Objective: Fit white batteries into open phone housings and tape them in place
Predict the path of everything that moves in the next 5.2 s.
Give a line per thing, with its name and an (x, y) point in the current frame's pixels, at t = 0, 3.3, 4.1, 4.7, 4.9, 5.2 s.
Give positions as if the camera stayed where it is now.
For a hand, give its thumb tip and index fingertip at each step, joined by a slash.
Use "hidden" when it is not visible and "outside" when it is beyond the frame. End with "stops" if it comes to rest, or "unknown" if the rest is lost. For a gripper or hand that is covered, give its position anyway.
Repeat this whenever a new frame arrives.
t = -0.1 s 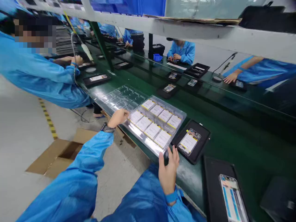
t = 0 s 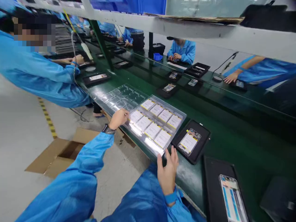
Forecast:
open phone housing: (233, 199) (254, 215) (230, 198) (230, 206) (234, 215) (231, 220)
white battery with yellow edges: (148, 104) (156, 101) (228, 201) (227, 208) (229, 217) outside
clear plastic battery tray: (155, 123) (129, 103) stops
left hand: (127, 115)/(130, 115) (160, 97)/(153, 98) (221, 193)/(218, 185) (231, 208)/(216, 192) (231, 214)/(219, 200) (231, 215)/(222, 204)
right hand: (160, 154)/(166, 147) (248, 186)/(242, 186) (241, 177)/(233, 176) (239, 203)/(227, 189) (237, 219)/(227, 207) (232, 221)/(225, 212)

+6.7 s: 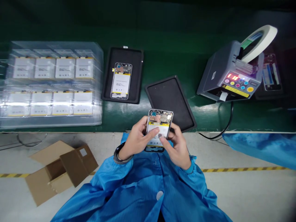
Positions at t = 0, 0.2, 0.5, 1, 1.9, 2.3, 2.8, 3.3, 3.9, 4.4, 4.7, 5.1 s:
open phone housing: (158, 131) (160, 133) (163, 135) (165, 137) (161, 137) (161, 138) (160, 138) (157, 131) (161, 123) (162, 130) (160, 130) (162, 131)
white battery with yellow edges: (157, 135) (159, 137) (162, 141) (164, 142) (160, 141) (161, 144) (160, 143) (157, 134) (161, 127) (161, 134) (160, 134) (162, 136)
left hand: (160, 129)/(158, 123) (162, 131)/(159, 126) (164, 135)/(161, 129) (165, 137)/(164, 129) (163, 128)/(162, 126) (163, 130)/(161, 128) (162, 132)/(162, 129) (160, 121)/(158, 119) (163, 117)/(162, 112) (163, 123)/(161, 121) (162, 123)/(160, 123) (164, 125)/(162, 122)
right hand: (161, 136)/(166, 121) (166, 129)/(168, 119) (169, 129)/(170, 125) (170, 132)/(171, 125) (165, 130)/(166, 124) (165, 130)/(166, 127) (166, 134)/(167, 127) (159, 142)/(161, 130) (167, 116)/(166, 116) (166, 122)/(167, 125) (166, 124)/(165, 124) (169, 126)/(166, 124)

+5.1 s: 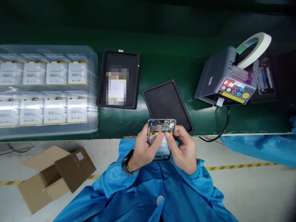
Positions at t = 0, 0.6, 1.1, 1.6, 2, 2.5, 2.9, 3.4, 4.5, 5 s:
open phone housing: (160, 139) (159, 144) (159, 146) (159, 147) (159, 147) (159, 143) (157, 135) (158, 130) (160, 133) (158, 133)
white battery with yellow edges: (160, 144) (159, 149) (159, 152) (160, 152) (159, 152) (159, 147) (157, 138) (158, 134) (160, 137) (158, 137)
left hand: (162, 133)/(160, 130) (161, 136)/(159, 132) (159, 139)/(159, 136) (161, 138)/(160, 136) (161, 139)/(159, 137) (161, 132)/(161, 130) (160, 124)/(159, 124) (161, 121)/(160, 120) (160, 125)/(160, 121) (159, 124)/(160, 123)
right hand: (167, 134)/(164, 132) (164, 136)/(164, 138) (165, 140)/(164, 140) (164, 140)/(163, 140) (165, 141)/(163, 139) (163, 135)/(163, 134) (161, 125)/(161, 127) (162, 121)/(160, 122) (164, 126)/(161, 122) (162, 126)/(160, 124)

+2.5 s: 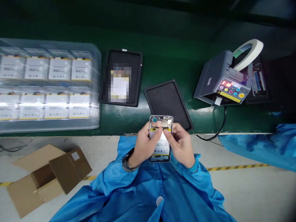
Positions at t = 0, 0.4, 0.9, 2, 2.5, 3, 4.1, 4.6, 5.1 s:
open phone housing: (160, 139) (159, 131) (160, 126) (162, 129) (160, 129) stops
white battery with yellow edges: (160, 142) (159, 134) (159, 130) (162, 132) (160, 133) (160, 134) stops
left hand: (162, 128)/(162, 127) (162, 120)/(161, 121) (162, 117)/(161, 118) (162, 121)/(162, 118) (161, 120)/(162, 119) (161, 121)/(161, 121) (161, 128)/(161, 125) (160, 124)/(160, 124) (160, 124)/(160, 123)
right hand: (166, 131)/(164, 131) (163, 121)/(163, 124) (164, 118)/(161, 119) (165, 123)/(163, 119) (164, 122)/(162, 121) (164, 123)/(162, 121) (165, 129)/(162, 126) (165, 126)/(162, 124) (163, 126)/(161, 124)

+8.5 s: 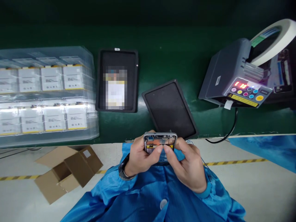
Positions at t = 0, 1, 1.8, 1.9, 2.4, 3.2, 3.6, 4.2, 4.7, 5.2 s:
open phone housing: (160, 148) (160, 149) (161, 143) (161, 142) (162, 134) (162, 134) (157, 130) (155, 128) (161, 124) (159, 116)
white battery with yellow edges: (160, 154) (161, 152) (161, 148) (160, 147) (162, 138) (162, 138) (157, 132) (156, 130) (161, 126) (160, 121)
small piece of white tape: (228, 105) (228, 105) (228, 105) (228, 105) (228, 105) (228, 105) (228, 105) (228, 105) (224, 115) (168, 133)
left hand: (162, 145)/(158, 147) (162, 154)/(162, 148) (163, 138)/(163, 130) (162, 136)/(163, 129) (164, 124)/(165, 122) (166, 124)/(165, 124) (163, 115)/(159, 116) (163, 116)/(159, 113) (164, 117)/(162, 108) (163, 112)/(152, 102)
right hand: (166, 147)/(166, 150) (166, 149)/(163, 148) (167, 135)/(166, 138) (167, 135)/(166, 138) (168, 126)/(167, 130) (167, 126)/(166, 129) (189, 117)/(185, 120) (228, 103)/(228, 109) (219, 112)/(221, 119) (169, 135)/(167, 137)

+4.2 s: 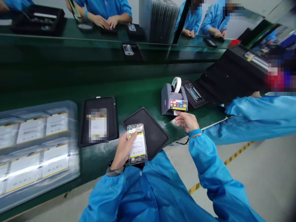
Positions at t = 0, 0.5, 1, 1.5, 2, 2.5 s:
open phone housing: (137, 144) (139, 137) (135, 130) (135, 131) (135, 131) (137, 129)
white battery with yellow edges: (137, 146) (139, 139) (136, 133) (136, 134) (136, 134) (138, 133)
small piece of white tape: (175, 113) (174, 119) (144, 141) stops
left hand: (140, 132)/(137, 133) (138, 130)/(138, 127) (135, 125)/(129, 123) (135, 125)/(129, 124) (135, 125)/(129, 124) (137, 125)/(132, 122)
right hand: (176, 112)/(177, 116) (171, 118)/(175, 122) (145, 142)/(145, 144) (145, 142)/(146, 143) (145, 142)/(147, 142) (143, 138)/(146, 138)

